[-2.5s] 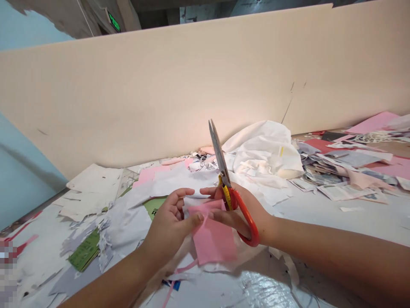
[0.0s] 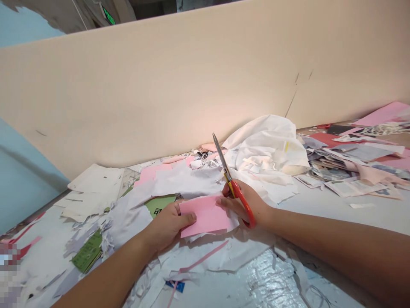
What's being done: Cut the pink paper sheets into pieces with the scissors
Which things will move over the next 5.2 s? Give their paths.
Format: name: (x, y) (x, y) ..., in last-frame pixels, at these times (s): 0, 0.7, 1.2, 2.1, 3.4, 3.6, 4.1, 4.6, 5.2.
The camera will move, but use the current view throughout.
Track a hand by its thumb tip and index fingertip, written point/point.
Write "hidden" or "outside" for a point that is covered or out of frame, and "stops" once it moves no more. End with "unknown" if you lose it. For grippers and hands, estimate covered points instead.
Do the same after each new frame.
red and yellow handled scissors: (231, 182) (230, 183) (231, 182) (232, 183) (233, 173) (226, 183) (220, 204) stops
pink paper sheets with white backing: (205, 216) (204, 214) (204, 214) (202, 212) (185, 196) (165, 186) (140, 160) (145, 162) (147, 164)
left hand: (200, 216)/(206, 209) (201, 216)/(206, 208) (199, 210)/(204, 202) (198, 210)/(201, 204) (177, 192)/(180, 184) (152, 179)/(148, 171) (137, 164)/(134, 167) (142, 164)/(137, 172) (143, 164)/(140, 172)
right hand: (219, 200)/(227, 194) (219, 198)/(226, 194) (220, 198)/(226, 194) (219, 198)/(225, 194) (229, 173)/(224, 184) (214, 192)/(217, 198) (227, 225)/(209, 215) (225, 226)/(211, 213) (219, 227)/(210, 211)

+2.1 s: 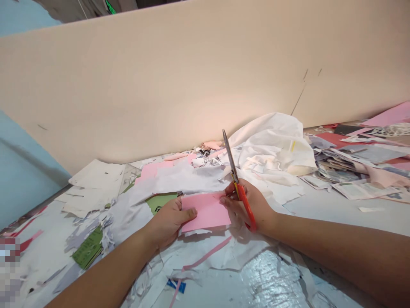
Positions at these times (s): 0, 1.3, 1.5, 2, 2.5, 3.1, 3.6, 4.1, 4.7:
red and yellow handled scissors: (236, 182) (238, 172) (230, 183) (225, 204) (225, 203) (223, 201) (224, 203) stops
pink paper sheets with white backing: (205, 211) (187, 195) (168, 184) (142, 157) (146, 159) (149, 161) (152, 163) (166, 169) (165, 169)
left hand: (201, 210)/(203, 204) (179, 190)/(183, 183) (154, 177)/(150, 168) (138, 161)/(135, 163) (143, 161)/(138, 169) (144, 161)/(141, 169) (149, 162)/(146, 166) (155, 169)/(157, 158) (154, 169)/(157, 158)
right hand: (222, 198)/(229, 194) (234, 172)/(228, 184) (219, 192)/(221, 198) (233, 228)/(212, 215) (231, 229)/(214, 214) (223, 228)/(214, 211) (223, 226)/(213, 210) (233, 213)/(216, 216) (229, 212)/(225, 221)

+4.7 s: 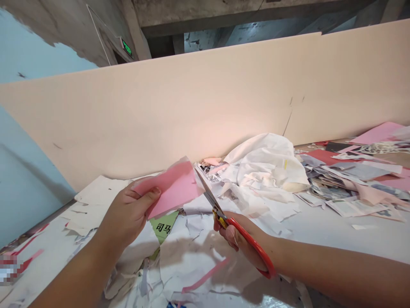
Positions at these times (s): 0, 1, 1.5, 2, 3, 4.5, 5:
pink paper sheets with white backing: (170, 188) (168, 188) (168, 189) (164, 188) (159, 183) (162, 184) (178, 193)
left hand: (161, 188)/(163, 178) (162, 186)/(162, 177) (164, 189)/(161, 190) (161, 192)/(160, 186) (157, 185)/(154, 179) (160, 186)/(156, 178) (175, 194)/(171, 191)
right hand: (226, 228)/(223, 237) (225, 226)/(231, 242) (231, 236)/(215, 249) (235, 236)/(215, 249) (224, 237)/(220, 242) (222, 232)/(217, 237) (226, 229)/(218, 236)

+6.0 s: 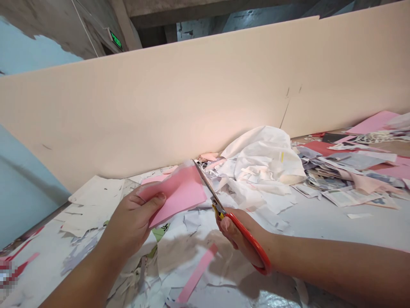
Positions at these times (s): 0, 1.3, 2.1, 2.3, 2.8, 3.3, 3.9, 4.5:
red and yellow handled scissors: (224, 214) (230, 193) (231, 193) (238, 193) (238, 195) (237, 196) (233, 200) (221, 205)
pink paper sheets with white backing: (177, 193) (203, 229) (206, 216) (206, 211) (204, 217) (203, 215) (213, 246) (207, 275)
left hand: (169, 194)/(168, 187) (195, 219)/(199, 211) (190, 211)/(194, 211) (189, 213)/(202, 222) (214, 228)/(221, 230) (198, 218)/(192, 230) (201, 234)/(204, 227) (199, 254)/(205, 251)
right hand: (224, 220)/(230, 237) (215, 215)/(229, 215) (219, 211)/(226, 206) (220, 206)/(229, 202) (217, 210)/(226, 209) (219, 208)/(227, 206) (222, 196)/(223, 213) (213, 238)/(218, 225)

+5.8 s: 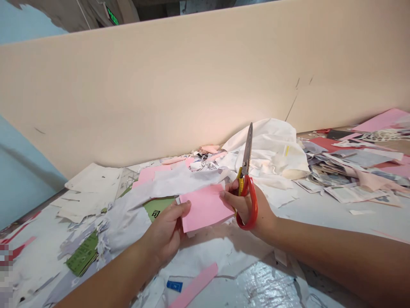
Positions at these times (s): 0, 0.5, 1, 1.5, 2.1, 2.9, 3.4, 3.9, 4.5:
red and yellow handled scissors: (245, 178) (245, 178) (243, 183) (238, 179) (239, 185) (246, 179) (224, 191) (225, 204) (224, 203)
pink paper sheets with white backing: (206, 208) (205, 209) (205, 211) (195, 203) (201, 217) (187, 199) (177, 189) (163, 174) (180, 184)
left hand: (192, 203)/(194, 199) (195, 203)/(195, 200) (200, 211)/(202, 198) (192, 203)/(193, 196) (191, 212)/(197, 198) (181, 201)/(184, 193) (170, 191)/(171, 184) (161, 183)/(154, 181) (172, 189)/(172, 181)
right hand: (223, 194)/(230, 194) (222, 193)/(230, 194) (221, 195)/(230, 196) (229, 183)/(227, 192) (218, 207)/(235, 209) (237, 179)/(232, 193) (217, 216)/(214, 196) (218, 223)/(217, 213) (216, 212)/(217, 216)

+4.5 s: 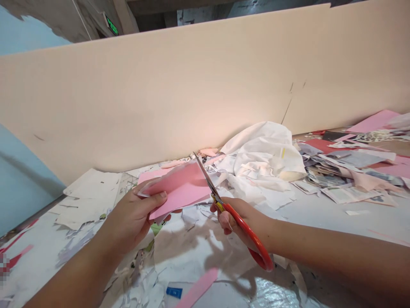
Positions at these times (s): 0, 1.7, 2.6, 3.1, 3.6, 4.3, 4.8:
red and yellow handled scissors: (222, 206) (222, 204) (225, 196) (227, 195) (237, 188) (237, 192) (222, 193)
pink paper sheets with white backing: (179, 189) (176, 189) (177, 191) (182, 204) (202, 218) (203, 218) (209, 261)
left hand: (171, 194)/(171, 185) (168, 193)/(168, 185) (169, 194)/(168, 193) (173, 203)/(178, 192) (193, 215)/(200, 203) (198, 220)/(204, 211) (199, 249)/(211, 239)
right hand: (214, 216)/(215, 219) (222, 215)/(217, 222) (220, 203)/(229, 220) (221, 204)/(217, 211) (221, 205)/(224, 199) (223, 207)/(224, 199) (216, 204)/(218, 214)

